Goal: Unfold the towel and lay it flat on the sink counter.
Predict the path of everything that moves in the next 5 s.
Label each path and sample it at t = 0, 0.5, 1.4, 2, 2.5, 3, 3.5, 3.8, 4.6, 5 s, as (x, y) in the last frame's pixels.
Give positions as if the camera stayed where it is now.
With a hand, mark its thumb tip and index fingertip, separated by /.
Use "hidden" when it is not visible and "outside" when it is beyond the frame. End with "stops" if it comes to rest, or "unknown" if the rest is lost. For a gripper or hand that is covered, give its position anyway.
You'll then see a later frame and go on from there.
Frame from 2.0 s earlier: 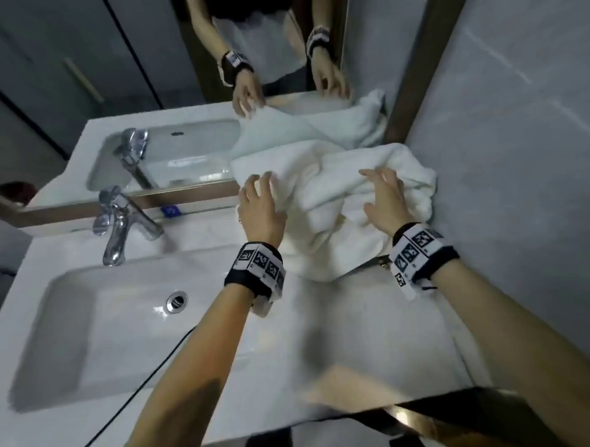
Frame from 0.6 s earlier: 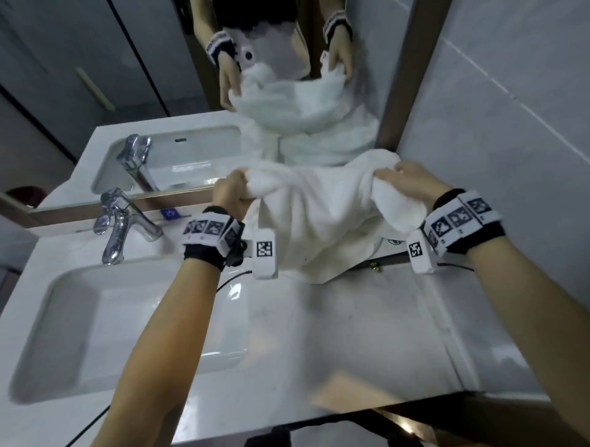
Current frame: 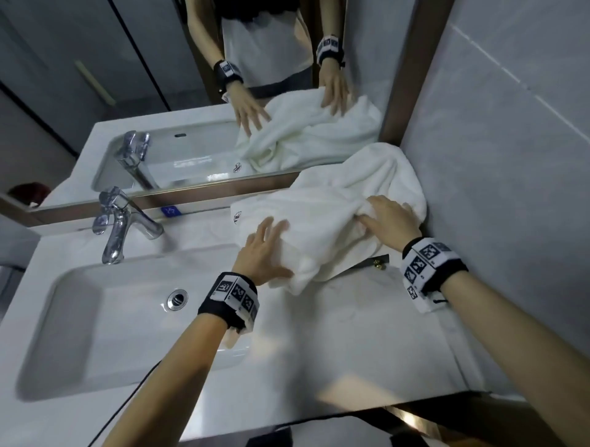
white towel with red lettering: (318, 235) (325, 199) (311, 262) (309, 266) (310, 262) (293, 227) (302, 247) (299, 253) (292, 251) (298, 247)
left hand: (294, 275)/(285, 223) (249, 197)/(251, 188) (289, 265)/(288, 255) (298, 230)/(289, 227) (294, 205)/(282, 195) (268, 126)/(261, 131) (234, 148)/(232, 157) (226, 167)/(223, 177) (200, 187)/(204, 196) (180, 188)/(181, 210)
right hand: (357, 214)/(367, 202) (384, 121)/(377, 140) (320, 246)/(321, 223) (305, 209)/(303, 212) (302, 218)/(310, 213) (317, 226)/(318, 222) (384, 197)/(378, 181) (351, 257)/(356, 248) (367, 217)/(370, 220) (401, 181)/(402, 178)

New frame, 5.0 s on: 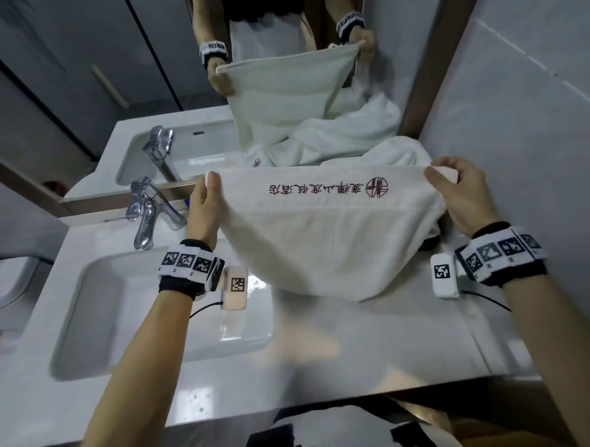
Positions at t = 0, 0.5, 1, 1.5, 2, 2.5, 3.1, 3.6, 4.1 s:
white towel with red lettering: (327, 230) (329, 260) (348, 259) (359, 314) (345, 304) (347, 295) (348, 306) (347, 305) (353, 310)
left hand: (216, 174)/(217, 194) (218, 230)/(221, 239) (187, 241)/(196, 242) (236, 258)/(237, 263) (254, 253)/(251, 265) (257, 266)/(254, 274) (259, 294)/(257, 295) (264, 310)/(265, 316) (273, 365)/(260, 358)
right hand: (426, 167)/(428, 165) (423, 205)/(418, 208) (473, 162)/(459, 172) (422, 201)/(424, 208) (403, 225)/(403, 219) (415, 231)/(413, 229) (427, 264)/(423, 267) (428, 302)/(427, 299) (452, 352)/(441, 348)

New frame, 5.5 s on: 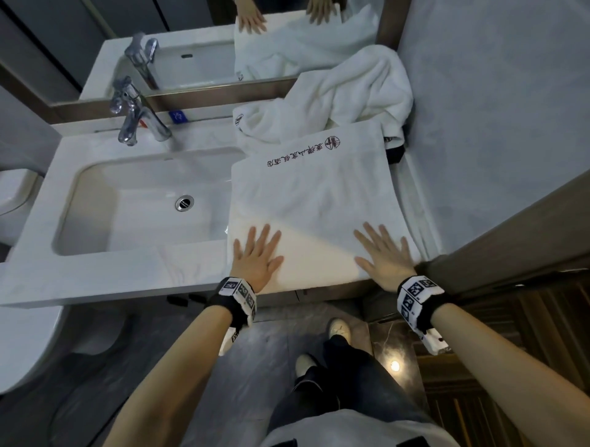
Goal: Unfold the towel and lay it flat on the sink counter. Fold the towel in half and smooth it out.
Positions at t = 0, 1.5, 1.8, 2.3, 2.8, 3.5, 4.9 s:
white towel with red lettering: (315, 214) (307, 179) (305, 166) (311, 171) (299, 182) (298, 235) (312, 232)
left hand: (281, 257)/(278, 233) (209, 175)/(214, 181) (215, 156)/(220, 164) (232, 154)/(228, 161) (207, 159)/(206, 170) (202, 216)/(202, 222) (297, 265)/(296, 234)
right hand: (358, 258)/(356, 231) (392, 137)/(397, 133) (377, 108)/(382, 110) (371, 111)/(374, 118) (383, 123)/(379, 134) (372, 202)/(386, 200) (365, 252)/(350, 220)

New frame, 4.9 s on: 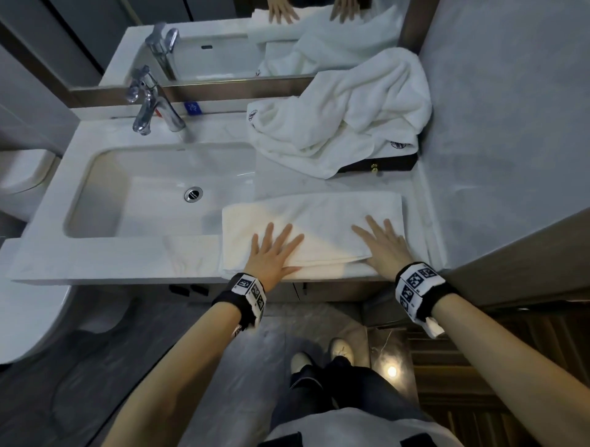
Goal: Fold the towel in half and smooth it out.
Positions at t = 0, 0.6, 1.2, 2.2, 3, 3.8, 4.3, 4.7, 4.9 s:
white towel with red lettering: (315, 234) (318, 228) (319, 231) (319, 241) (318, 242) (320, 235) (317, 239) (330, 229) (340, 219)
left hand: (298, 267)/(299, 235) (272, 269)/(285, 257) (333, 266)/(341, 233) (252, 274)/(277, 263) (318, 252)/(311, 215) (248, 226)/(235, 220) (233, 234)/(218, 218) (334, 266)/(322, 210) (347, 262)/(334, 204)
right hand: (368, 259)/(355, 225) (389, 251)/(379, 244) (378, 251)/(372, 239) (379, 282)/(373, 271) (339, 240)/(348, 212) (377, 235)/(405, 202) (380, 243)/(398, 245) (395, 217)/(405, 205) (397, 202)/(405, 186)

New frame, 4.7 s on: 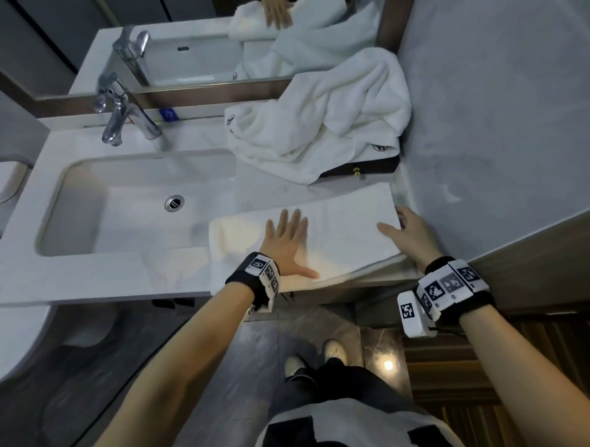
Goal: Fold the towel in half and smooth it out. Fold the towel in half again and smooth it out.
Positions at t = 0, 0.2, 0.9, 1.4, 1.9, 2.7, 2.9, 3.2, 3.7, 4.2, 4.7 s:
white towel with red lettering: (312, 238) (321, 229) (288, 222) (289, 227) (287, 227) (340, 221) (356, 210) (357, 204) (355, 217) stops
white towel with red lettering: (332, 109) (332, 109) (332, 109) (332, 109) (332, 109) (332, 109) (332, 109) (332, 109) (332, 109) (329, 92) (331, 44)
left hand: (317, 276)/(304, 217) (331, 270)/(316, 211) (253, 237)/(238, 221) (248, 246)/(240, 228) (262, 215)/(259, 188) (334, 217)/(323, 190) (350, 205)/(339, 180) (351, 198)/(340, 175) (301, 137)/(289, 103) (266, 97)/(268, 96) (226, 39)/(228, 43)
right hand: (377, 224)/(387, 210) (378, 209)/(386, 191) (289, 204)/(291, 172) (242, 248)/(252, 216) (305, 209)/(303, 190) (351, 211)/(363, 188) (368, 199)/(377, 177) (368, 194)/(376, 170) (382, 129)/(399, 99) (389, 87)/(391, 85) outside

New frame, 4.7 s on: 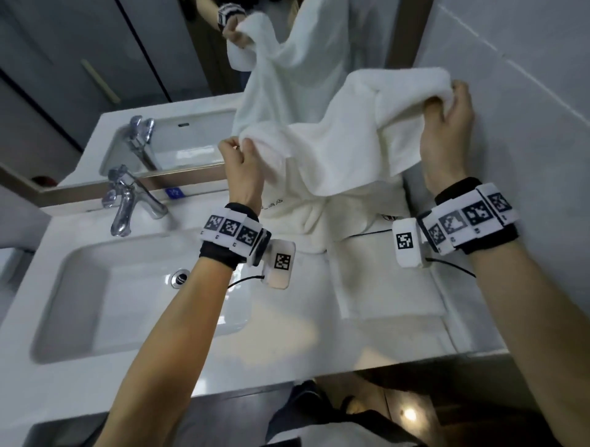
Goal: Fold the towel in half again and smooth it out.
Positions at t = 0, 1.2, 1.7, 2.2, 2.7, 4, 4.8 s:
white towel with red lettering: (346, 138) (316, 254) (331, 238) (325, 239) (324, 242) (316, 213) (302, 224)
left hand: (244, 142)/(246, 144) (303, 313)/(309, 298) (262, 236)/(260, 246) (278, 305)/(297, 287) (292, 278)/(299, 266) (296, 178)/(296, 190) (282, 142)/(281, 167)
right hand: (429, 102)/(431, 89) (387, 260)/(382, 243) (411, 216)/(404, 202) (334, 297)/(325, 263) (348, 274)/(332, 259) (319, 219)/(322, 205) (302, 198)/(313, 202)

